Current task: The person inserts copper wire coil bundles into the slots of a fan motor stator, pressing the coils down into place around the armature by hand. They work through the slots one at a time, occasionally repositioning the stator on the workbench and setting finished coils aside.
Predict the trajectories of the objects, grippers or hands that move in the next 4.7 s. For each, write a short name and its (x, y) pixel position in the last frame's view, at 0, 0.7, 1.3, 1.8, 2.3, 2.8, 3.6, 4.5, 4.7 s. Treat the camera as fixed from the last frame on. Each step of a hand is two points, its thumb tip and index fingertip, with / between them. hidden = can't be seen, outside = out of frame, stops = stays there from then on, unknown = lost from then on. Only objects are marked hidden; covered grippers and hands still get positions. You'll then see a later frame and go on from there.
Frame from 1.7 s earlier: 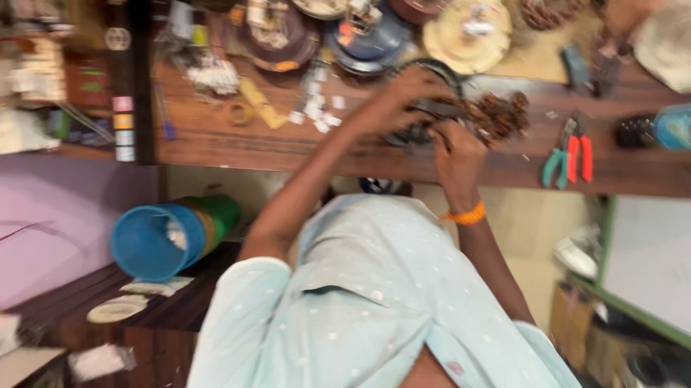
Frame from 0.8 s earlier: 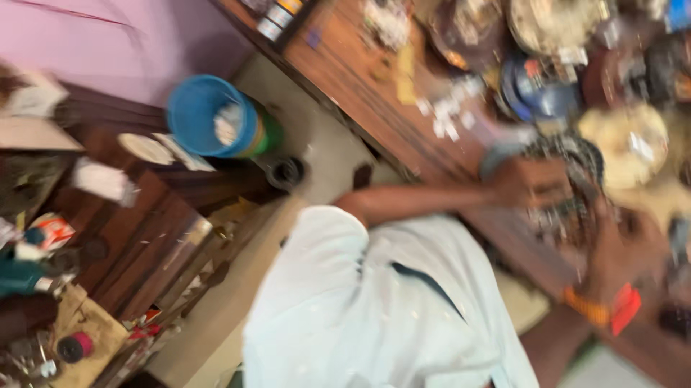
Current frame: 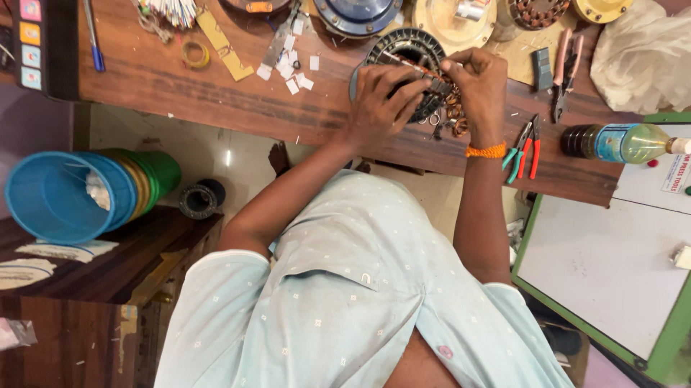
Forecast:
fan stator with copper windings and shaft: (419, 74) (422, 84) (414, 82) (407, 76) (419, 82) (416, 88) (409, 78) (416, 83) (415, 83)
left hand: (419, 97)/(425, 80) (417, 99)/(453, 43) (402, 117)/(412, 103) (406, 99)/(399, 98) (423, 102)/(449, 68) (416, 102)/(445, 70) (410, 100)/(404, 99) (411, 97)/(447, 48) (411, 96)/(444, 65)
right hand: (444, 62)/(445, 60) (428, 111)/(435, 111) (397, 126)/(401, 124) (435, 75)/(440, 74) (450, 76)/(451, 76) (424, 110)/(430, 112) (434, 92)/(439, 88) (433, 109)/(438, 109) (416, 110)/(422, 112)

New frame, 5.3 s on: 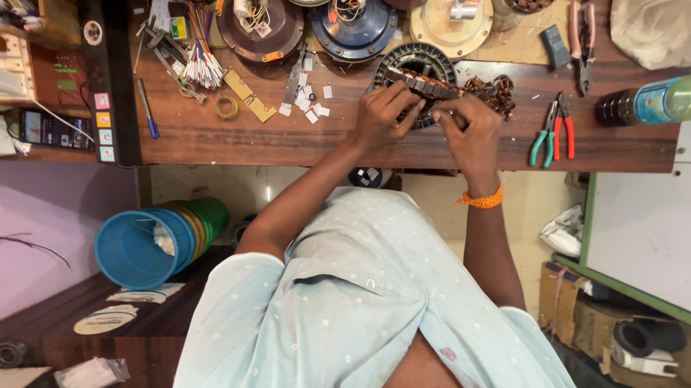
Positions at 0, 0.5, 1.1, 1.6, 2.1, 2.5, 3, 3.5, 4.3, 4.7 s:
left hand: (420, 105)/(415, 101) (423, 100)/(424, 84) (423, 103)/(443, 76) (417, 117)/(420, 104) (419, 97)/(412, 98) (424, 100)/(446, 56) (420, 103)/(436, 79) (418, 110)/(439, 80) (441, 70)/(431, 77) (417, 83)/(424, 71)
right hand: (437, 111)/(441, 105) (441, 67)/(443, 66) (439, 109)/(444, 107) (419, 126)/(425, 123) (437, 67)/(441, 65) (454, 85)/(455, 83) (434, 108)/(435, 102) (444, 106)/(448, 107) (434, 113)/(437, 115) (411, 126)/(410, 119)

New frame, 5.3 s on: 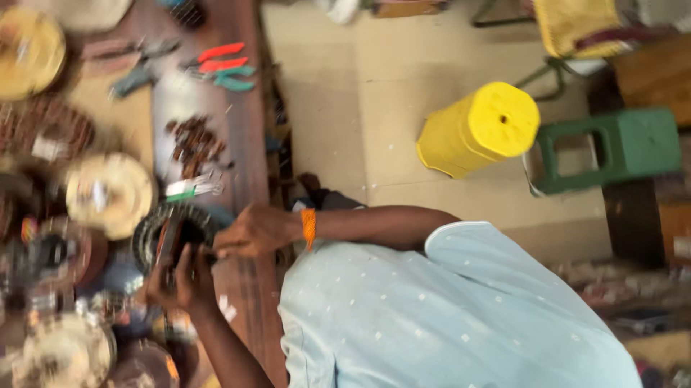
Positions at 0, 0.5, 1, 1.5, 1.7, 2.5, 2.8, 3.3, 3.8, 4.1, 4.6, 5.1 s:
fan stator with copper windings and shaft: (170, 246) (160, 237) (163, 232) (179, 229) (173, 227) (166, 229) (164, 226) (173, 225) (170, 225) (174, 222) (163, 234) (162, 231)
left hand: (197, 247)/(185, 248) (183, 234)/(174, 241) (184, 228)/(171, 228) (214, 232)/(210, 237) (192, 225)/(195, 230) (182, 227)/(183, 233) (185, 221)/(126, 224) (188, 221)/(154, 219) (186, 229)/(163, 220) (206, 222)/(189, 217) (182, 229)/(183, 237) (184, 224)/(186, 231)
right hand: (226, 260)/(222, 251) (230, 256)/(219, 250) (240, 251)/(232, 245) (238, 214)/(231, 213) (175, 199)/(173, 195) (145, 198)/(147, 194) (150, 182)/(151, 180) (191, 209)/(188, 208) (194, 212)/(189, 215) (209, 216)/(207, 213) (162, 207)/(160, 202) (148, 212)/(145, 212)

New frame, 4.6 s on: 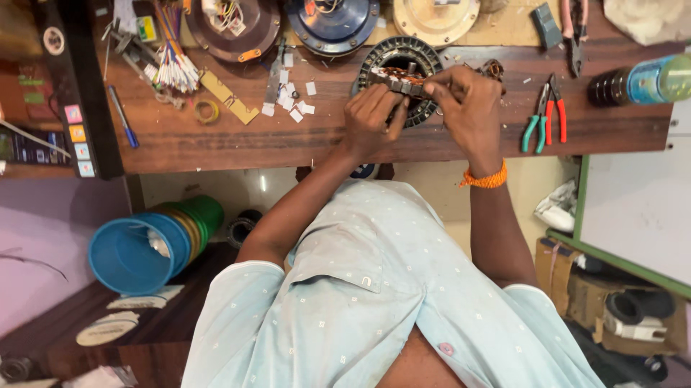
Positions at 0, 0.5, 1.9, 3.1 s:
left hand: (404, 100)/(398, 102) (409, 103)/(403, 105) (404, 115)/(416, 102) (415, 101)/(433, 44)
right hand: (431, 85)/(436, 83) (424, 66)/(424, 63) (405, 121)/(408, 121) (449, 91)/(452, 91)

